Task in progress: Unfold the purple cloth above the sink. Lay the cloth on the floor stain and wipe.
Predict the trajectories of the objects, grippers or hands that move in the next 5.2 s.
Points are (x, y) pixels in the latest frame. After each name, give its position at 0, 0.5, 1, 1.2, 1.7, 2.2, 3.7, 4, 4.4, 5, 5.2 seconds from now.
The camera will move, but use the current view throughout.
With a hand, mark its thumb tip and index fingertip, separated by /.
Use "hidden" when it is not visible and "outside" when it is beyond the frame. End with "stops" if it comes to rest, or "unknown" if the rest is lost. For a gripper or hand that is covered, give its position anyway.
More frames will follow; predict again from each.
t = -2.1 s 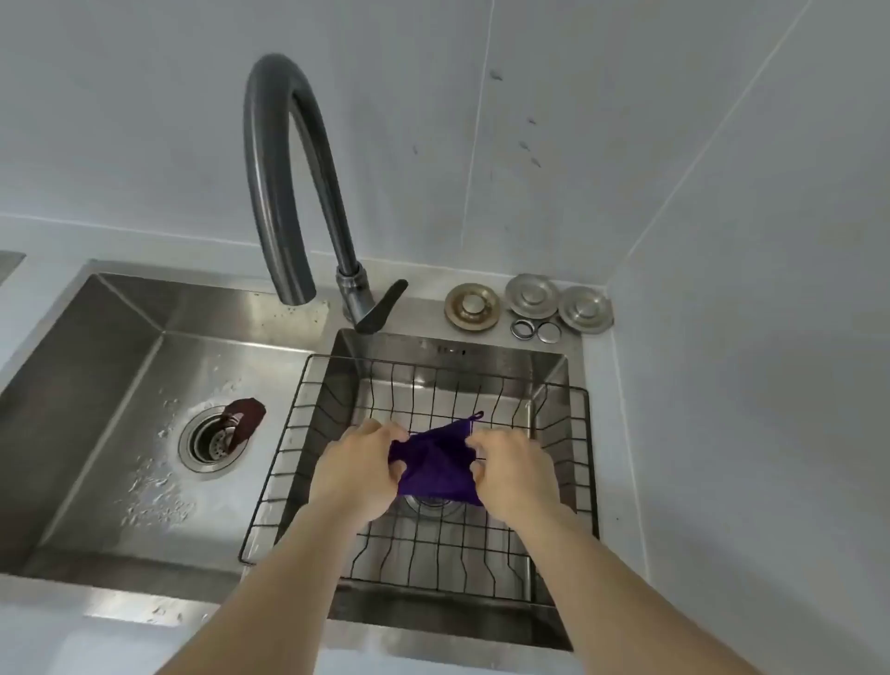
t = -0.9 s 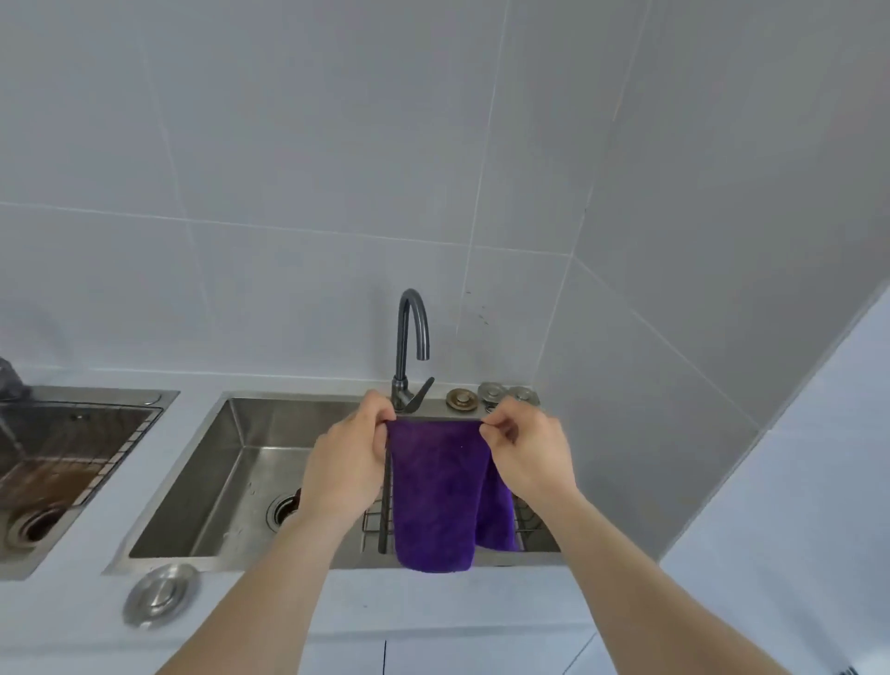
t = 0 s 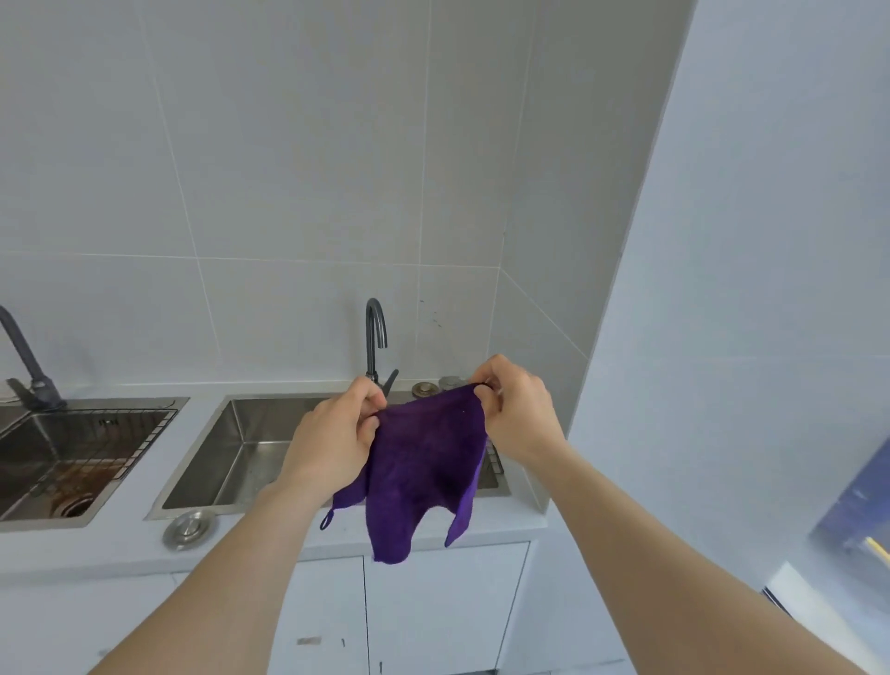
purple cloth: (420, 459) (487, 592) outside outside outside outside outside outside outside outside outside
left hand: (370, 416)/(380, 408) (402, 551)/(435, 556) outside outside outside outside outside stops
right hand: (489, 390)/(477, 388) (551, 520)/(522, 509) outside outside outside outside outside outside outside outside outside

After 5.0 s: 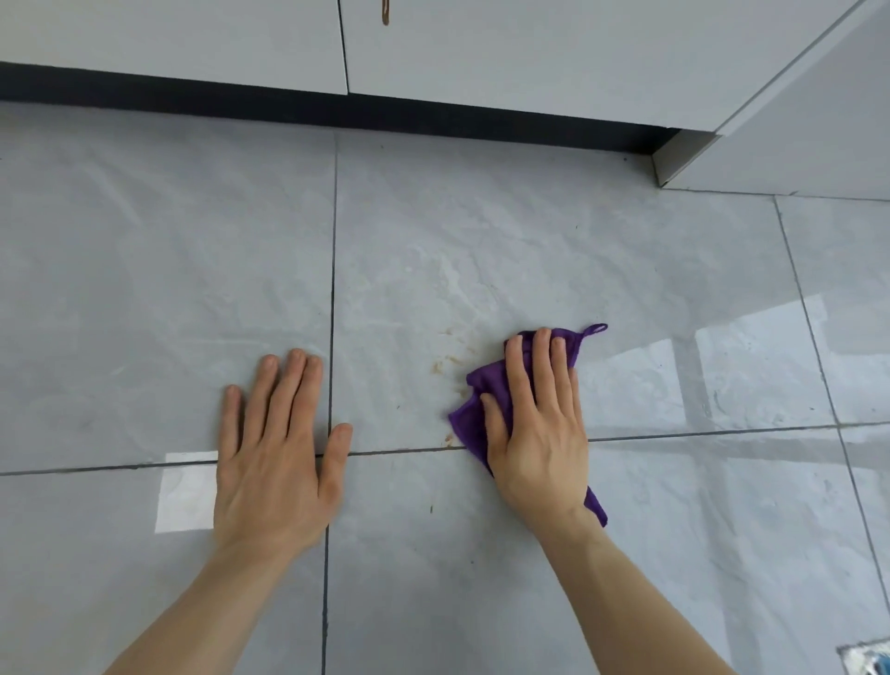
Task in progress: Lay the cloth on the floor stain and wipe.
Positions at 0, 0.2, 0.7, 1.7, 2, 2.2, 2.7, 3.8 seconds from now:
purple cloth: (517, 411) (525, 383) (436, 400) (503, 563) (483, 530) (486, 522) (519, 334) (483, 468)
right hand: (492, 391)/(522, 342) (523, 349)/(525, 312) (400, 395)/(415, 339) (466, 447)/(522, 504) (443, 531)/(490, 462) (424, 517)/(455, 452) (482, 314)/(497, 275) (475, 492)/(463, 444)

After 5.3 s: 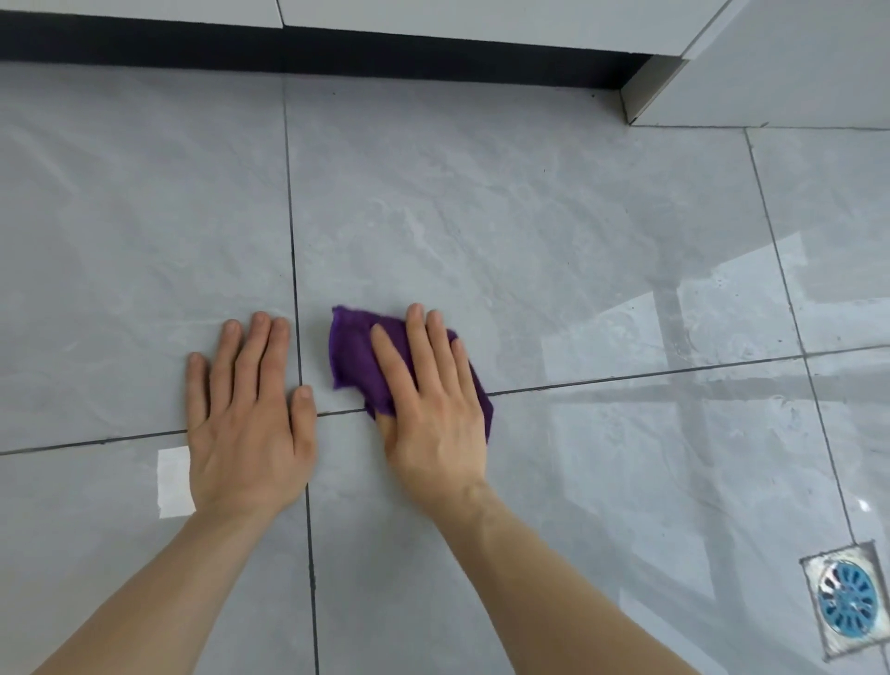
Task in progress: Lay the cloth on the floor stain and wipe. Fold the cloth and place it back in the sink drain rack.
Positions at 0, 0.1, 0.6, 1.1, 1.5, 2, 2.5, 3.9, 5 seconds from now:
purple cloth: (403, 370) (402, 403) (417, 463) (428, 462) (429, 487) (475, 549) hidden hidden hidden
left hand: (295, 389)/(268, 324) (293, 390)/(268, 324) (293, 390)/(271, 326) (410, 512)/(426, 431) (382, 550)/(408, 498) (447, 579)/(443, 527) unknown
right hand: (385, 395)/(387, 331) (389, 423)/(382, 366) (408, 506)/(455, 403) (425, 509)/(440, 425) (452, 529)/(432, 489) (495, 566)/(489, 521) unknown

